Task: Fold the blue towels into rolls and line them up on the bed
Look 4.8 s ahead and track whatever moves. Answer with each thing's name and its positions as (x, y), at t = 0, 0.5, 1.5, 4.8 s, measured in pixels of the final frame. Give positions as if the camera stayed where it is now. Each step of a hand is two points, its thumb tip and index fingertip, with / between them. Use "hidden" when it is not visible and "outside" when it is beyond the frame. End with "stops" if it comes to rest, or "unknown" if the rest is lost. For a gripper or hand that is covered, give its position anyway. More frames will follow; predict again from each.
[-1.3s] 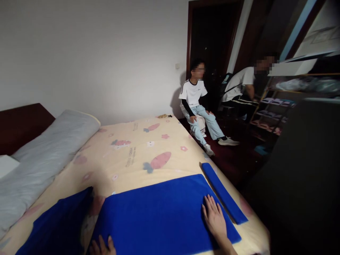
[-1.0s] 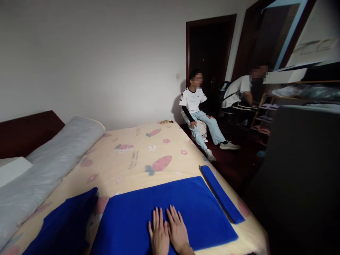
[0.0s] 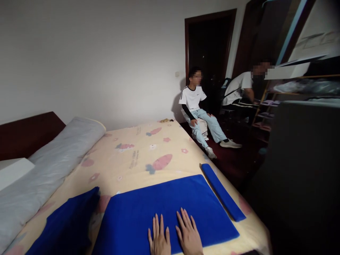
blue towel: (162, 214) (161, 215) (165, 211) (154, 202)
left hand: (164, 227)/(160, 216) (116, 234)/(103, 227) (155, 204)/(154, 194) (138, 166)/(136, 170)
right hand: (176, 225)/(176, 211) (212, 229)/(213, 212) (161, 207)/(160, 195) (180, 208)/(178, 217)

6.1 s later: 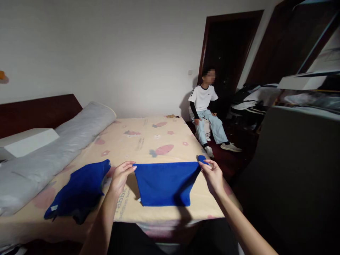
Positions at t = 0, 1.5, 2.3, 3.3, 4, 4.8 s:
left hand: (137, 167)/(134, 163) (139, 153)/(136, 155) (141, 210)/(143, 211) (146, 209)/(144, 209) (163, 199)/(166, 188) (151, 200)/(148, 191)
right hand: (200, 162)/(205, 160) (189, 146)/(190, 149) (190, 199)/(191, 199) (196, 203)/(195, 206) (176, 191)/(171, 185) (181, 200)/(184, 190)

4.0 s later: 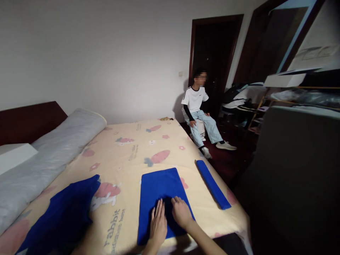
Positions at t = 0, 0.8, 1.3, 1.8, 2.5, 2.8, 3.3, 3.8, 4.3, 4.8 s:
left hand: (163, 218)/(165, 204) (149, 222)/(145, 210) (160, 215)/(161, 202) (157, 203)/(158, 191) (158, 188)/(160, 178) (148, 183)/(147, 176) (149, 184)/(150, 176) (164, 220)/(163, 207) (153, 226)/(154, 216) outside/(155, 231)
right hand: (177, 208)/(171, 201) (183, 217)/(185, 204) (168, 215)/(164, 204) (173, 205)/(167, 194) (165, 190)/(161, 182) (170, 179)/(170, 172) (170, 181)/(171, 174) (172, 216)/(169, 204) (185, 224)/(179, 213) (194, 241)/(183, 224)

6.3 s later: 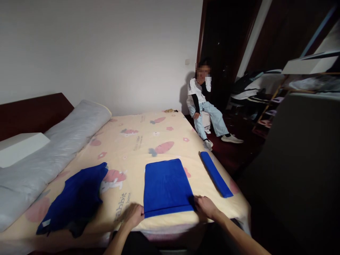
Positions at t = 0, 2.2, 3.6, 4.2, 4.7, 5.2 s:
right hand: (198, 205)/(195, 204) (184, 206)/(183, 208) (197, 212)/(191, 207) (198, 210)/(192, 207) (198, 213)/(195, 211) (197, 208)/(197, 205)

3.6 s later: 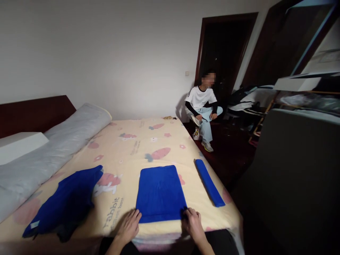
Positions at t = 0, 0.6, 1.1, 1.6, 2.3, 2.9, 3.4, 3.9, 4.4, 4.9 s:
left hand: (135, 226)/(142, 215) (133, 224)/(140, 220) (132, 230)/(135, 226) unknown
right hand: (189, 220)/(183, 215) (190, 219)/(184, 215) (190, 222)/(188, 220) (190, 216)/(189, 214) (174, 220)/(167, 214) (173, 216)/(168, 212) (180, 210)/(177, 205) (179, 205)/(177, 201) (173, 205)/(171, 201) (168, 207)/(164, 202)

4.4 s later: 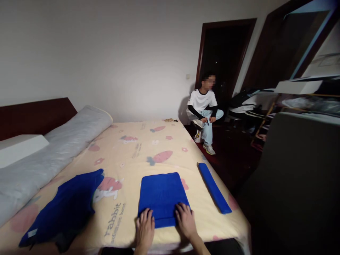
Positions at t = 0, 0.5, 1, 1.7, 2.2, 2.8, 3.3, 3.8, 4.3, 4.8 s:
left hand: (151, 219)/(153, 211) (155, 216)/(158, 208) (158, 214)/(162, 205) (146, 206)/(149, 199) (156, 204)/(160, 199) (151, 231)/(158, 223) (144, 230)/(152, 221) (136, 231)/(143, 222) (135, 232)/(140, 229) (145, 225)/(148, 218)
right hand: (177, 211)/(174, 207) (171, 214)/(167, 208) (167, 214)/(161, 207) (175, 203)/(171, 197) (166, 206)/(162, 198) (178, 223)/(173, 218) (189, 227)/(181, 217) (190, 223)/(184, 217) (189, 224)/(186, 222) (183, 222)/(178, 218)

